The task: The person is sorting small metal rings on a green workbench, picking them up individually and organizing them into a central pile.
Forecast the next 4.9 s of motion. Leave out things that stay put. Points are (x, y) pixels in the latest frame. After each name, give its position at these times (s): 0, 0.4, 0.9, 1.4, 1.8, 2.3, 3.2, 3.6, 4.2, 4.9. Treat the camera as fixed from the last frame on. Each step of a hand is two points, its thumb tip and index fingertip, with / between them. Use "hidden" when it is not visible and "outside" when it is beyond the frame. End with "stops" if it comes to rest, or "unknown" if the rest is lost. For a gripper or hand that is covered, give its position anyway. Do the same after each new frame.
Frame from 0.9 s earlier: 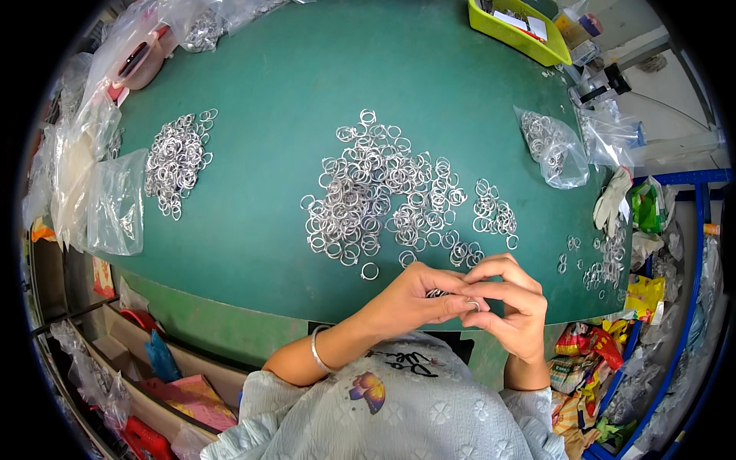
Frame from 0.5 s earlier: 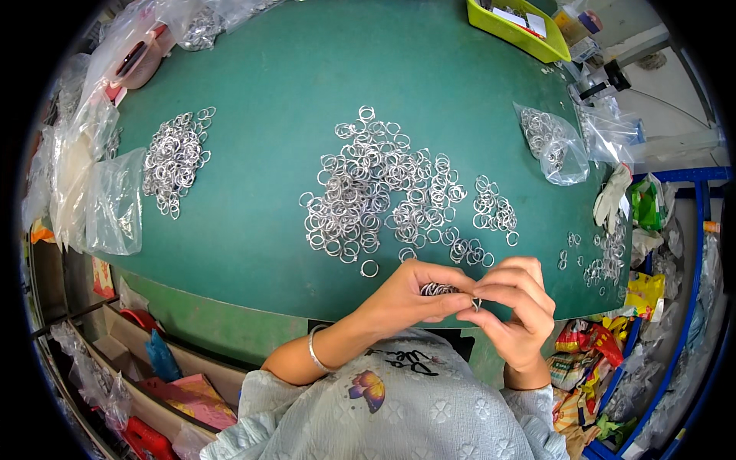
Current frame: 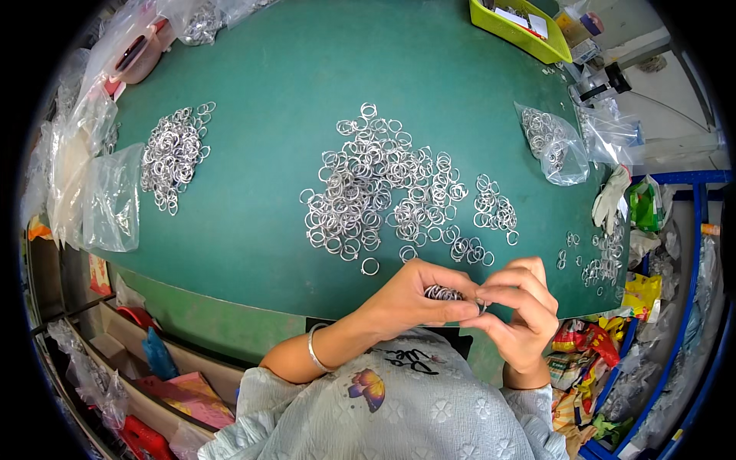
bunch of silver metal rings: (443, 294) (444, 297) (432, 289) (430, 287) (432, 288) (427, 262) (430, 275) (435, 281) (430, 279) (421, 275)
small pile of silver rings: (495, 212) (495, 212) (495, 212) (489, 241) stops
silver metal ring: hidden hidden hidden (494, 188) (494, 188) (480, 245) (480, 272) (475, 273) hidden hidden
left hand: (472, 307)/(480, 300) (469, 312)/(481, 305) (465, 295)/(476, 292) (463, 291)/(469, 296) (461, 289)/(470, 294) (458, 261)/(461, 238) (464, 275)/(469, 265) (465, 280)/(476, 266) (440, 255)/(457, 253) (452, 261)/(463, 258)
right hand: (462, 322)/(484, 291) (460, 324)/(483, 294) (569, 186)/(580, 176) (482, 246)/(484, 235) (511, 207)/(512, 195) (481, 253)/(485, 241) (480, 280)/(481, 273) (473, 274)/(463, 277) (483, 208)/(490, 201) (487, 186)/(492, 177)

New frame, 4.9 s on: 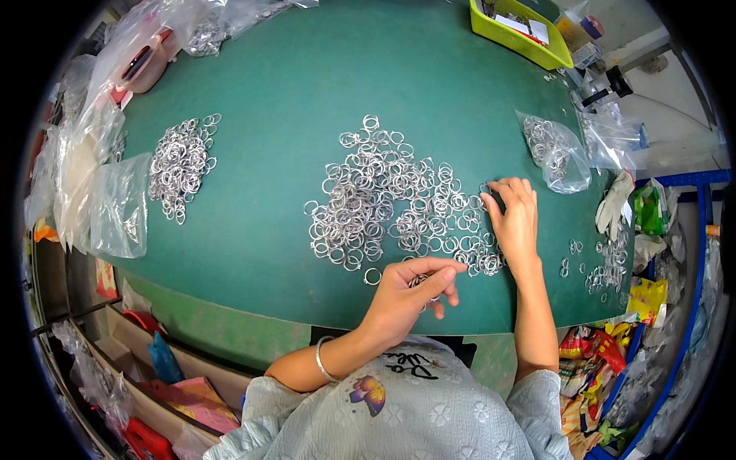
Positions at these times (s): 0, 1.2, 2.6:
silver metal ring: (486, 190) (470, 271) (476, 283)
left hand: (452, 270)/(463, 267) (458, 274)/(470, 259) (468, 296)/(475, 265)
right hand: (488, 195)/(493, 186) (475, 272)/(474, 268) (463, 280)/(471, 267)

